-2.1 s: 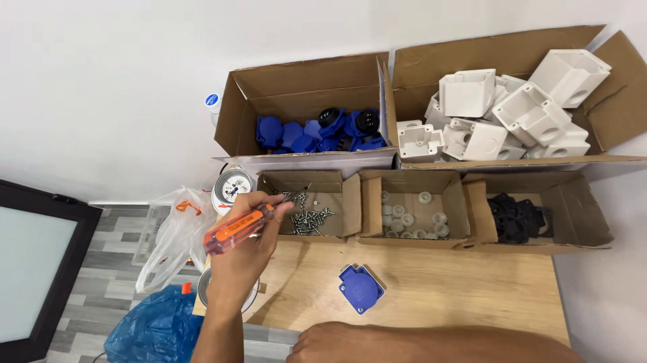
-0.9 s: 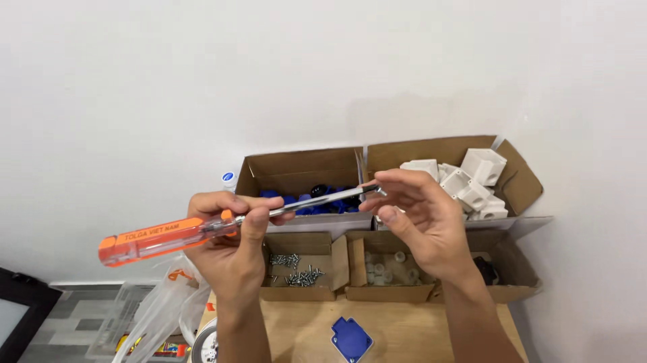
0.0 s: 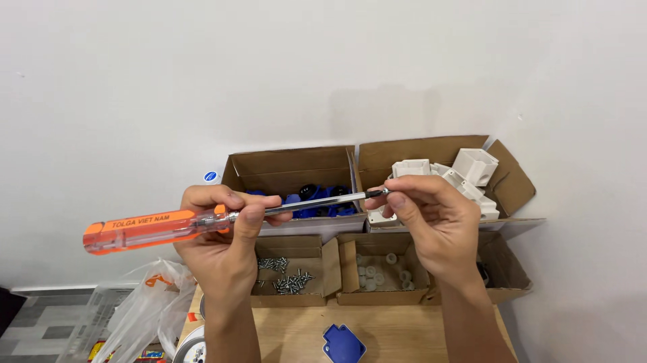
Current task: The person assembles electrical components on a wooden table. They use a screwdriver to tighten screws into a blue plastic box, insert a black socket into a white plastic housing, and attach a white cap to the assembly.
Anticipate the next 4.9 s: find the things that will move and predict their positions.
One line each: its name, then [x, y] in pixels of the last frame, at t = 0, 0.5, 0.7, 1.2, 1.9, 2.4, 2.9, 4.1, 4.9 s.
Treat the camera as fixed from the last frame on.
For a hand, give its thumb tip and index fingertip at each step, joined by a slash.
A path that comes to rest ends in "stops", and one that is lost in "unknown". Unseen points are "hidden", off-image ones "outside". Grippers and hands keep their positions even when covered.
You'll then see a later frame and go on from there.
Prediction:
orange-handled screwdriver: [231, 216] [232, 217] [232, 213] [193, 244] [332, 322] [334, 321] [343, 326] [366, 341] [384, 321]
blue-lidded socket box: [344, 345] [344, 345] [344, 345] [344, 345] [344, 345] [352, 361] [354, 362] [350, 351] [359, 340]
small silver screw: [385, 192] [385, 193] [381, 194] [362, 239] hidden hidden hidden hidden hidden
left hand: [255, 203]/[235, 204] [261, 203]/[239, 203] [264, 201]/[242, 201] [215, 241]/[197, 217] [350, 348]/[338, 327] [351, 336]/[337, 332] [359, 343]/[341, 336] [372, 345]/[356, 327] [384, 350]/[368, 322]
right hand: [392, 197]/[388, 188] [391, 199]/[387, 190] [387, 199]/[383, 192] [361, 249]/[355, 221] [352, 360]/[323, 296] [368, 315]/[342, 307] [374, 313]/[352, 316] [391, 326]/[368, 328] [389, 315]/[368, 315]

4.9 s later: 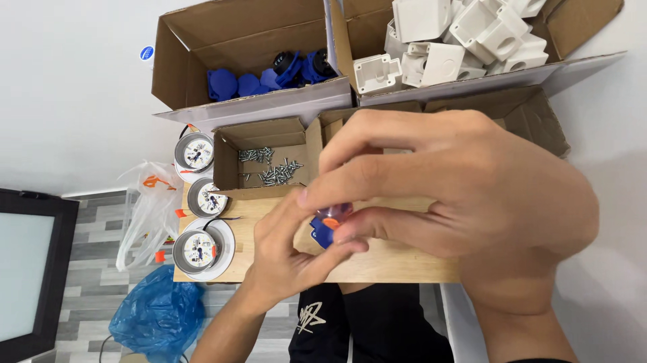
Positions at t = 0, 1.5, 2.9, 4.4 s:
orange-handled screwdriver: [332, 217] [308, 209] [322, 217] [322, 237]
blue-lidded socket box: [325, 233] [327, 241] [327, 241] [307, 241]
left hand: [359, 239]/[341, 211] [306, 228]/[300, 198] [319, 232]/[298, 193] [341, 253]/[335, 229]
right hand: [340, 209]/[308, 211] [305, 213]/[285, 186] [331, 214]/[283, 209] [330, 234]/[329, 220]

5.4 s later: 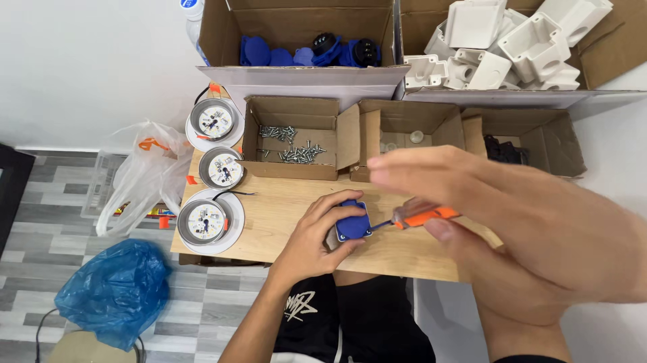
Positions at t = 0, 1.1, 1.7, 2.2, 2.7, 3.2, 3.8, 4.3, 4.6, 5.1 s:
orange-handled screwdriver: [402, 219] [397, 202] [411, 198] [407, 221] [405, 218] [403, 212] [409, 225] [443, 199] [469, 112] [370, 135]
blue-lidded socket box: [352, 222] [349, 224] [349, 223] [347, 225] [349, 223] [350, 225] [350, 225] [348, 229] [351, 230] [385, 223]
right hand: [437, 220]/[385, 168] [378, 222]/[377, 170] [355, 194]/[413, 171] [448, 223]/[403, 208] [372, 223]/[406, 174] [401, 218]/[401, 183] [427, 236]/[407, 200] [461, 217]/[454, 184] [517, 120]/[519, 73] [364, 137]/[371, 132]

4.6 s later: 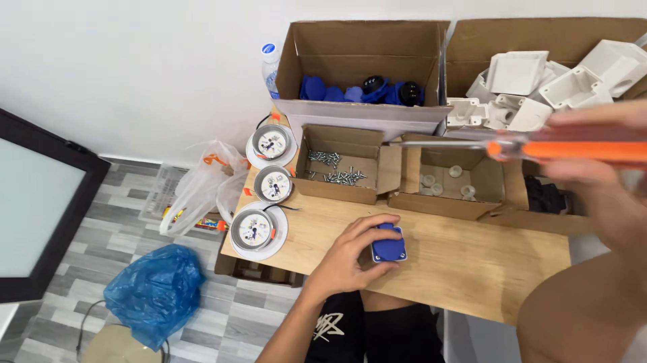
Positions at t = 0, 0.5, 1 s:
orange-handled screwdriver: [505, 148] [412, 161] [403, 155]
right hand: [552, 157]/[554, 116] [407, 162]/[414, 159] [397, 156]/[409, 146]

